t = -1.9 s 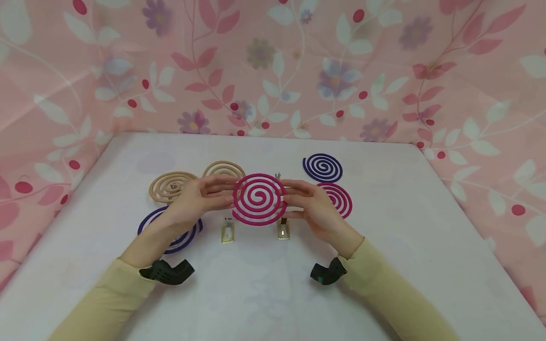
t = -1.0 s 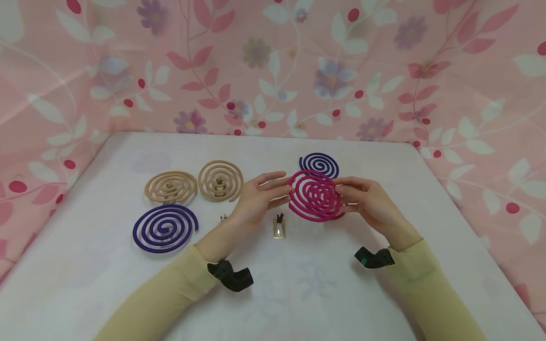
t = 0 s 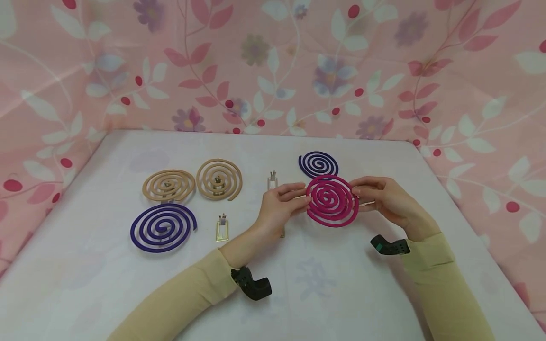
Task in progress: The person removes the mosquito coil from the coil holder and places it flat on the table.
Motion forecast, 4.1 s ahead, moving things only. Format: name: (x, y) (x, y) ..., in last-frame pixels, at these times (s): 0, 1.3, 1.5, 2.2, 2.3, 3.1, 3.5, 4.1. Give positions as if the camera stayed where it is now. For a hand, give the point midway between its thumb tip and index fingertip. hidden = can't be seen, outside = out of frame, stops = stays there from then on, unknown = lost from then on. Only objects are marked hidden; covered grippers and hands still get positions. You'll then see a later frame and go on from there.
magenta mosquito coil: (332, 201) (335, 235) (335, 238) (335, 242) (335, 242) (336, 243) (334, 234) (333, 228)
left hand: (305, 191) (317, 219) (316, 222) (317, 226) (316, 226) (316, 226) (315, 222) (314, 218)
right hand: (350, 188) (351, 218) (350, 221) (348, 226) (348, 226) (345, 225) (345, 219) (344, 214)

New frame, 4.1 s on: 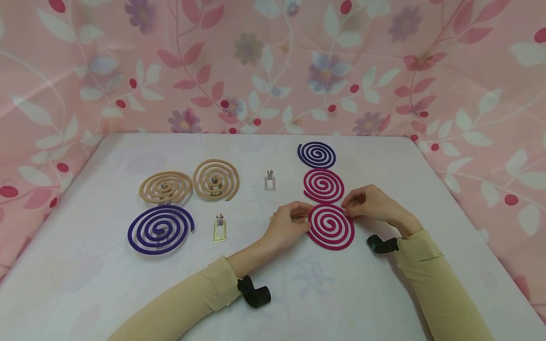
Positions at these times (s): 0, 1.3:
left hand: (311, 217) (210, 132)
right hand: (342, 211) (321, 152)

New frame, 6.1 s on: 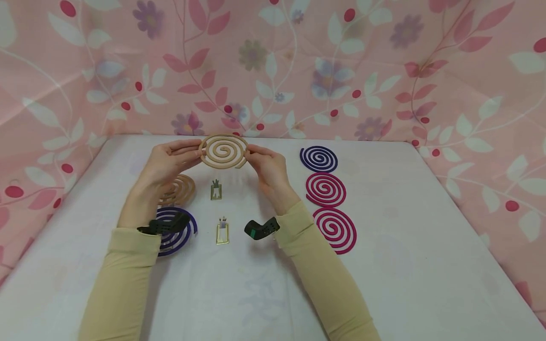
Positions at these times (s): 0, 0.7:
tan mosquito coil: (224, 152) (263, 137)
left hand: (200, 145) (237, 136)
right hand: (244, 149) (284, 129)

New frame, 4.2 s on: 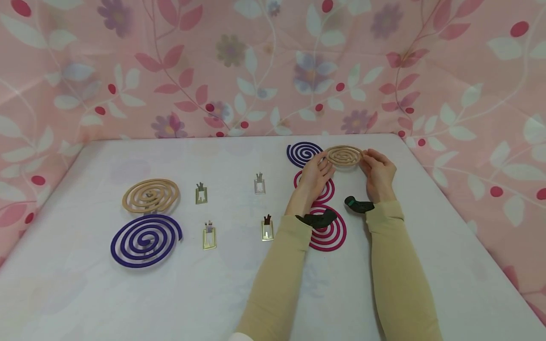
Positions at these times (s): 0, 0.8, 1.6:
left hand: (324, 152) (332, 160) (332, 152)

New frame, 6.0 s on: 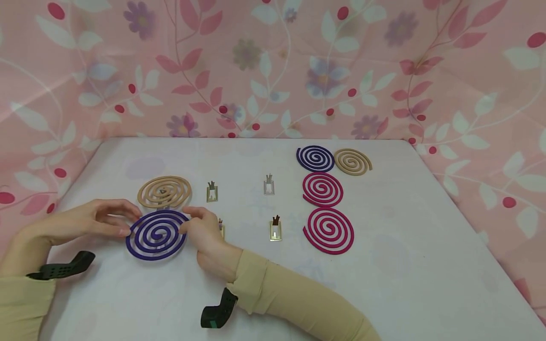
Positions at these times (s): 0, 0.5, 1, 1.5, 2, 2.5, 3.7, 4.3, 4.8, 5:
purple mosquito coil: (158, 234) (158, 235) (155, 234) (151, 234) (149, 231) (154, 218) (194, 191) (248, 201) (279, 201) (287, 203)
left hand: (130, 225) (131, 228) (130, 228) (126, 228) (124, 221) (126, 209) (164, 190) (218, 201) (249, 203) (258, 206)
right hand: (176, 222) (173, 227) (171, 227) (168, 227) (167, 221) (176, 209) (221, 180) (276, 192) (306, 194) (313, 195)

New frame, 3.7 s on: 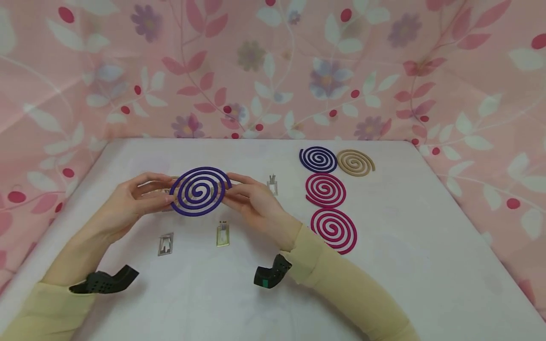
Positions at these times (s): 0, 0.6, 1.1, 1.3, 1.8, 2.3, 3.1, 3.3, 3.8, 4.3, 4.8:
purple mosquito coil: (200, 191) (252, 201) (282, 202) (291, 203) (326, 197) (343, 189) (364, 181) (365, 182) stops
left hand: (169, 190) (222, 201) (253, 204) (262, 206) (299, 200) (318, 187) (338, 179) stops
right hand: (225, 181) (279, 193) (309, 194) (316, 196) (352, 191) (369, 186) (390, 180) (393, 181) stops

